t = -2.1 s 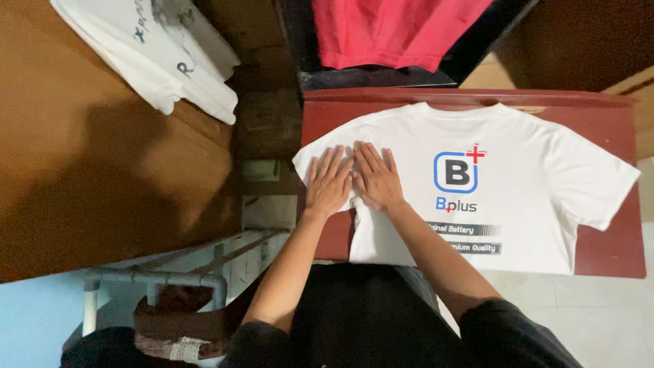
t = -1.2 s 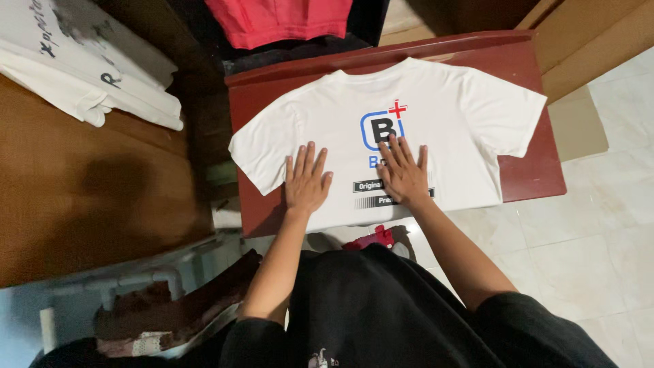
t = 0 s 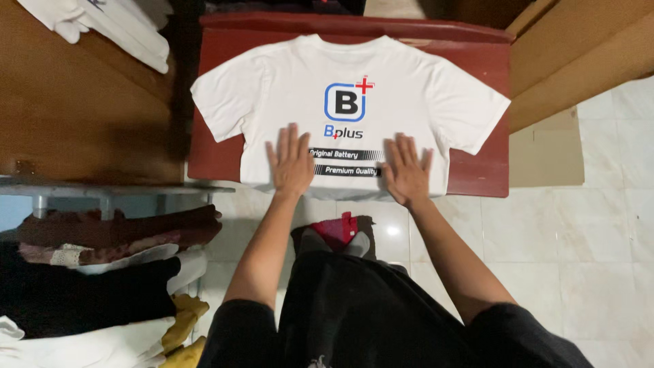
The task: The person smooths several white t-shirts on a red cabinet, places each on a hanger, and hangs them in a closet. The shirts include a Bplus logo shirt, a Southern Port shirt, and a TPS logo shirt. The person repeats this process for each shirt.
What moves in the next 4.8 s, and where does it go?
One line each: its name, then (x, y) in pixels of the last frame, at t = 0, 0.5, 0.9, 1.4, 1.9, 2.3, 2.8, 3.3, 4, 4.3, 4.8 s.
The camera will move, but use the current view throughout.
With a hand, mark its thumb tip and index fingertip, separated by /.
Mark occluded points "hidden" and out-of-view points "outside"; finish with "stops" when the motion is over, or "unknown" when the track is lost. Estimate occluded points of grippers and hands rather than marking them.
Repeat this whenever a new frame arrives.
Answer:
white Bplus logo t-shirt: (345, 121) (341, 124) (341, 125) (344, 122) (347, 124) (348, 126) (344, 107) (341, 123) (330, 129) (336, 114) (347, 116)
left hand: (311, 153)/(305, 131) (281, 148)/(275, 126) (324, 110)/(317, 86) (296, 72)/(291, 48) (312, 82)/(307, 61) (333, 122)/(327, 102) (287, 141)/(283, 120) (336, 175)/(338, 154) (399, 138)/(403, 118) (411, 103)/(412, 87) (427, 91)/(431, 70)
right hand: (384, 163)/(392, 137) (395, 149)/(403, 127) (355, 118)/(361, 94) (396, 74)/(404, 53) (388, 83)/(395, 62) (344, 125)/(350, 100) (396, 135)/(409, 113) (398, 170)/(404, 147) (428, 131)/(432, 108) (465, 106)/(476, 82) (472, 97)/(478, 77)

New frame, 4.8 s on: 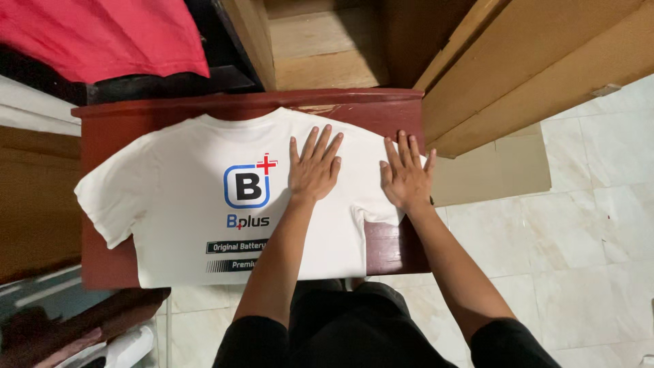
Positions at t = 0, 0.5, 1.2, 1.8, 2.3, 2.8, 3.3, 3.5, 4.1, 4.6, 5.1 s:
white Bplus logo t-shirt: (249, 199) (252, 200) (232, 221) (203, 221) (179, 221) (174, 215) (155, 213) (143, 214) (166, 199) (151, 201) (172, 207)
left hand: (338, 159)/(340, 134) (338, 157)/(338, 131) (310, 230)/(304, 206) (199, 254)/(194, 234) (173, 243)/(168, 223) (131, 209)/(125, 191) (119, 223)/(94, 185) (115, 216)/(89, 184) (115, 188)/(115, 192) (107, 179)/(90, 164) (119, 181)/(109, 159)
right hand: (385, 164)/(390, 139) (381, 189)/(386, 161) (305, 252)/(307, 220) (294, 238)/(297, 210) (203, 234)/(204, 203) (146, 210)/(146, 182) (126, 188)/(123, 155) (118, 182)/(120, 151) (114, 178)/(118, 149) (133, 168)/(134, 139) (167, 161)/(172, 133)

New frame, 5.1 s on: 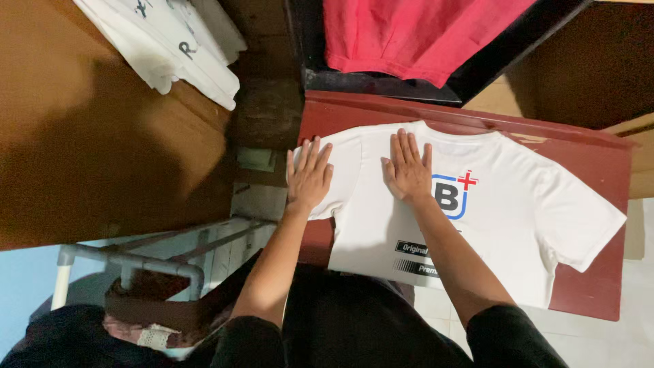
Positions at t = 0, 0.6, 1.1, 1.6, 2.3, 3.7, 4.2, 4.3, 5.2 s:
white Bplus logo t-shirt: (448, 213) (407, 141) (407, 141) (407, 141) (407, 141) (407, 141) (441, 202) (441, 201) (457, 206)
black plastic hanger: hidden hidden hidden outside (192, 22) (462, 192) (523, 169) (533, 163) (536, 149)
left hand: (332, 165)/(330, 143) (275, 109)/(273, 97) outside outside (244, 104)/(240, 98) (426, 176)/(432, 167) (410, 137)/(417, 120) (412, 138)/(420, 115) (424, 152)/(425, 147)
right hand: (387, 158)/(397, 133) (306, 120)/(301, 88) outside outside (219, 65)/(227, 36) (472, 188)/(472, 179) (541, 162)/(539, 159) (551, 157)/(549, 157) (540, 149)/(541, 139)

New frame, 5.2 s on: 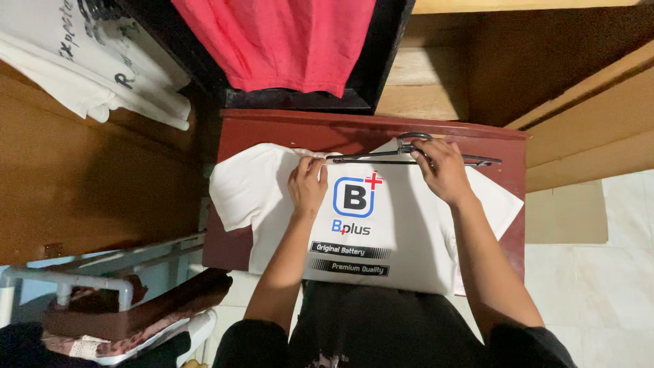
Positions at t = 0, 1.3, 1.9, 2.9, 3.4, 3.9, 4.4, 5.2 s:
white Bplus logo t-shirt: (353, 215) (337, 228) (334, 247) (349, 337) (318, 317) (286, 309) (270, 306) outside
black plastic hanger: (411, 154) (333, 161) (313, 185) (318, 297) (293, 284) (280, 259) (284, 269) outside
left hand: (323, 166)/(322, 161) (318, 169)/(314, 166) (296, 193)/(295, 183) (299, 301)/(293, 295) (277, 296)/(269, 292) (258, 267)/(246, 250) (286, 313)/(292, 294) outside
right hand: (413, 155)/(414, 145) (340, 177)/(349, 169) (333, 232)/(340, 218) (432, 329)/(435, 325) (401, 314)/(401, 298) (335, 306)/(336, 302) (291, 356)/(285, 340) (432, 336)/(432, 325)

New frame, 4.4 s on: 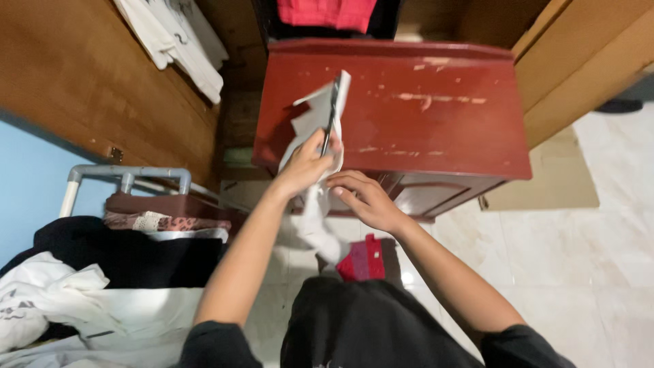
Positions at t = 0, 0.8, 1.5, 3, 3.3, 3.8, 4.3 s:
white Bplus logo t-shirt: (315, 169) (360, 231) (351, 265) (309, 253) (322, 240) (309, 233) (214, 176)
black plastic hanger: (331, 118) (306, 171) (339, 187) (311, 187) (340, 165) (319, 141) (218, 121)
left hand: (332, 161)/(336, 146) (319, 193)/(302, 192) (308, 228)/(295, 216) (264, 230)/(249, 220) (236, 237)/(225, 218) (255, 219)/(254, 209) (249, 171)/(237, 155)
right hand: (339, 190)/(333, 180) (454, 173)/(453, 167) (411, 196)/(411, 191) (374, 199)/(378, 194) (401, 181)/(404, 179) (371, 192)/(375, 198) (250, 182)/(249, 177)

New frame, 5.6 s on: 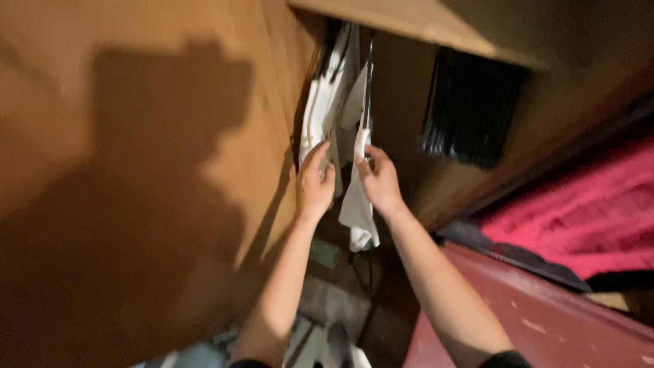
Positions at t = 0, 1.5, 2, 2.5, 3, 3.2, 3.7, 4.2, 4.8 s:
white Bplus logo t-shirt: (359, 179) (346, 142) (357, 147) (352, 151) stops
black plastic hanger: (368, 87) (336, 84) (360, 64) (360, 64) hidden hidden hidden hidden hidden
left hand: (329, 166)/(325, 143) (315, 187)/(308, 181) (314, 198)/(309, 192) (302, 232)/(304, 222) (304, 367)/(304, 351) outside outside outside outside
right hand: (359, 156)/(361, 147) (321, 170)/(328, 154) (336, 206)/(343, 192) (333, 264)/(327, 229) (341, 357)/(337, 328) outside/(336, 364) outside outside outside

